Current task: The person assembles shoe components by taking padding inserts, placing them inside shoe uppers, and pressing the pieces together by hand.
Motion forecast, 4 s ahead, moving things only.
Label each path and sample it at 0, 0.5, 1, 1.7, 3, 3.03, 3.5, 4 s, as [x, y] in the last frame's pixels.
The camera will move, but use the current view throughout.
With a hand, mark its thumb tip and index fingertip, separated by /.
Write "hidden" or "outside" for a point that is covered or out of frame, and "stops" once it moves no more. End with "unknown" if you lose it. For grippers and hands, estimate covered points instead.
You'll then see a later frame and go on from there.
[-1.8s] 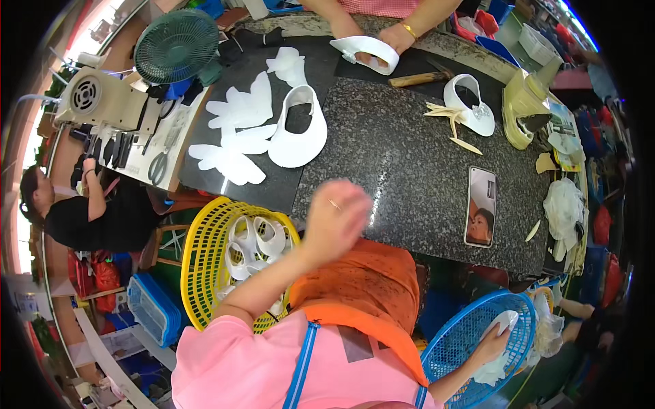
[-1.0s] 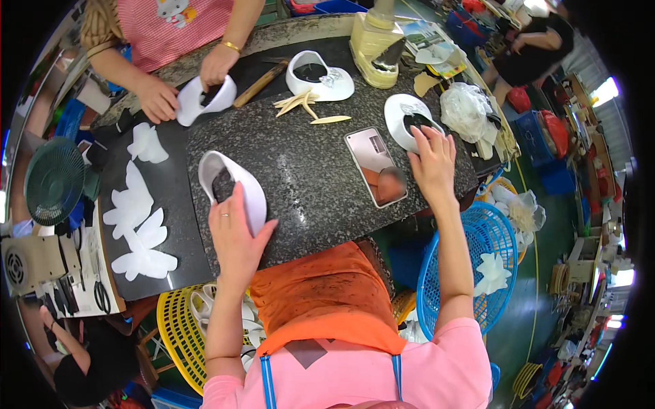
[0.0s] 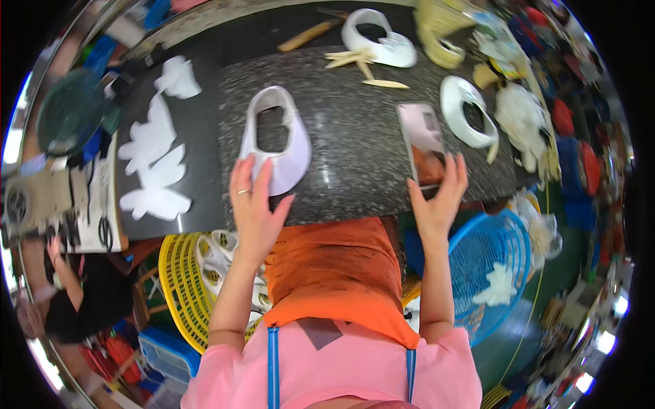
plain white shoe upper: [275, 140] [282, 145] [322, 172] [329, 176] [321, 187] [325, 177] [258, 74] [268, 85]
left hand: [286, 197]/[269, 161] [308, 202]/[279, 162] [304, 212]/[301, 184] [275, 203]/[308, 185] [307, 184]/[285, 137] [295, 181]/[270, 139] [266, 278]/[256, 271] [256, 248]/[247, 242]
right hand: [414, 182]/[451, 155] [367, 199]/[385, 160] [329, 200]/[312, 177] [320, 229]/[308, 216] [348, 157]/[334, 129] [347, 141]/[334, 112] [249, 79]/[224, 60] [279, 138]/[270, 115]

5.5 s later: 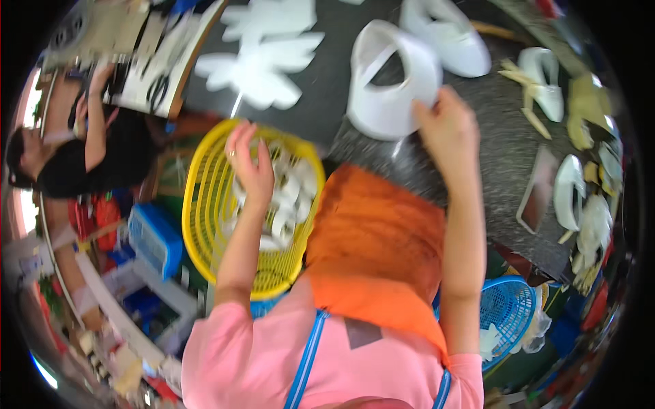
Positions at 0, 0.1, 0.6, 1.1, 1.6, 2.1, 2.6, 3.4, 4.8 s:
plain white shoe upper: [394, 81] [394, 70] [399, 98] [397, 106] [393, 92] [383, 42] stops
white shoe upper with padding inside: hidden hidden hidden hidden hidden [270, 204] [435, 113] [480, 139] [480, 139]
plain white shoe upper: hidden hidden hidden hidden hidden hidden hidden [418, 153] [419, 225]
bunch of white shoe uppers: hidden hidden [300, 185] [299, 189] [270, 202] [251, 199] [357, 170] [355, 189] [339, 226]
left hand: [261, 141]/[254, 127] [253, 165]/[248, 153] [309, 175]/[304, 172] [308, 181]/[299, 185] [258, 198]/[260, 198] [223, 200]/[234, 187] [375, 208]/[390, 133] [425, 119]/[436, 98] [312, 229]/[335, 197]
right hand: [418, 100]/[433, 103] [420, 89]/[437, 92] [431, 104]/[461, 78] [462, 172]/[472, 148] [400, 151]/[410, 118] [323, 198]/[315, 167] [451, 168]/[463, 118] [382, 200]/[417, 157] [419, 269]/[432, 242]

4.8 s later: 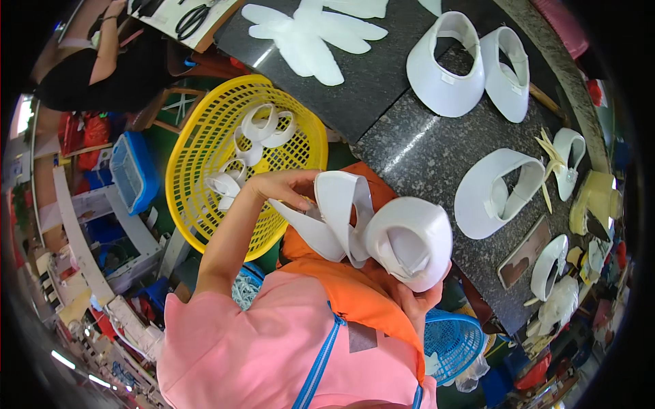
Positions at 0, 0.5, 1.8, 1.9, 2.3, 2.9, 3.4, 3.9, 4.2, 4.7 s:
bunch of white shoe uppers: [330, 217] [278, 238] [266, 161] [266, 161] [266, 161] [266, 161] [266, 161] [266, 161] [266, 161] hidden
left hand: [305, 212]/[336, 188] [260, 221]/[268, 211] [352, 244]/[351, 227] [354, 248]/[357, 233] [354, 245]/[357, 231] [355, 243]/[356, 231] [355, 243]/[356, 231] [349, 245]/[349, 233] [298, 231]/[302, 224] [392, 277]/[391, 276]
right hand: [395, 283]/[415, 263] [330, 285]/[329, 269] [383, 182]/[383, 178] [377, 172]/[376, 170] [354, 146]/[349, 149] [369, 150]/[365, 150] [344, 126]/[345, 124] [406, 232]/[404, 232] [406, 245]/[405, 246] [411, 214]/[409, 217]

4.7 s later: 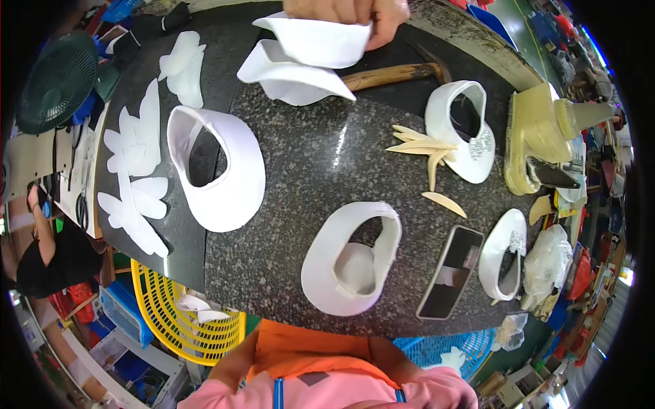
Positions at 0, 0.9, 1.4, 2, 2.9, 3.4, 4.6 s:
plain white shoe upper: hidden [387, 310] [307, 325] [273, 300] [288, 259] [290, 270] [281, 264]
left hand: [371, 316]/[372, 314] [216, 292]/[204, 274] [258, 322]/[276, 297] [232, 328]/[229, 285] [246, 287]/[261, 251] [251, 298]/[264, 260] [190, 177]/[191, 168]
right hand: [366, 249]/[367, 251] [389, 313]/[393, 309] [372, 338]/[321, 303] [314, 332]/[318, 295] [332, 308]/[315, 276] [306, 294]/[303, 280] [317, 283]/[325, 270]

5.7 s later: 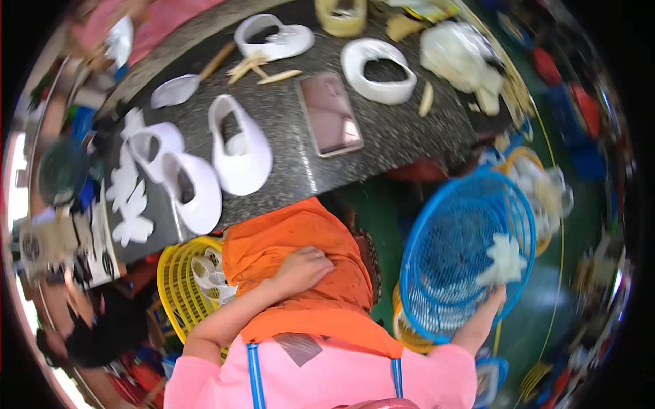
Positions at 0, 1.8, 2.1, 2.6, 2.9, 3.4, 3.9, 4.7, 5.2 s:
stack of white padding inserts: [503, 262] [262, 233] [315, 231] [298, 246] [302, 244] [294, 265] [281, 266] [291, 261] [288, 257]
single white padding insert: hidden hidden hidden hidden hidden hidden [297, 283] [217, 293] [248, 307]
left hand: [328, 267]/[327, 264] [228, 259]/[242, 228] [248, 260]/[219, 231] [302, 297]/[291, 251] [298, 290]/[289, 253] [302, 271]/[309, 245] [288, 281]/[287, 277] [225, 275]/[227, 268] [260, 270]/[254, 259]
right hand: [504, 237]/[499, 237] [341, 209]/[323, 201] [358, 210]/[344, 204] [345, 218]/[330, 218] [351, 219]/[337, 220] [328, 230]/[317, 237] [295, 234]/[296, 240] [316, 230]/[315, 234] [339, 218]/[332, 221]

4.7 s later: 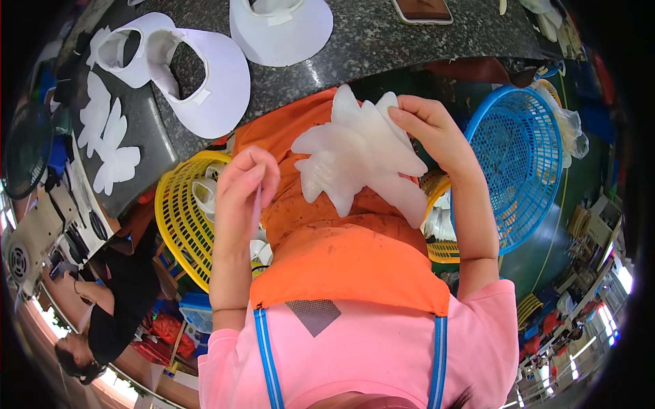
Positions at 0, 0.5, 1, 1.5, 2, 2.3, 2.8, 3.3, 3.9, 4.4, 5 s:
plain white shoe upper: [200, 81] [200, 81] [200, 81] [200, 81] [200, 81] [200, 81] [200, 81] [200, 81] [200, 81] [200, 81] [159, 108]
stack of white padding inserts: [359, 153] [366, 146] [371, 150] [350, 165] [472, 135] [513, 146] hidden hidden hidden hidden hidden
single white padding insert: [256, 208] [293, 221] [290, 221] [287, 221] [285, 221] [250, 206] [314, 197] [335, 143] [239, 93] [232, 101] hidden
left hand: [267, 178]/[269, 168] [306, 169]/[298, 155] [303, 174]/[310, 169] [303, 210]/[314, 199] [312, 171]/[309, 148] [256, 153]/[258, 151] [302, 182]/[317, 152] [274, 166]/[240, 145] [210, 116]/[208, 119] [210, 118]/[205, 127] [179, 132]/[162, 104]
right hand: [390, 114]/[383, 121] [415, 105]/[402, 108] [420, 109]/[409, 116] [359, 118]/[355, 124] [516, 124]/[508, 115] [531, 146]/[523, 137] [478, 136]/[475, 138] [335, 132]/[326, 107] [257, 73]/[275, 69] [245, 77]/[268, 70] [285, 116]/[276, 88]

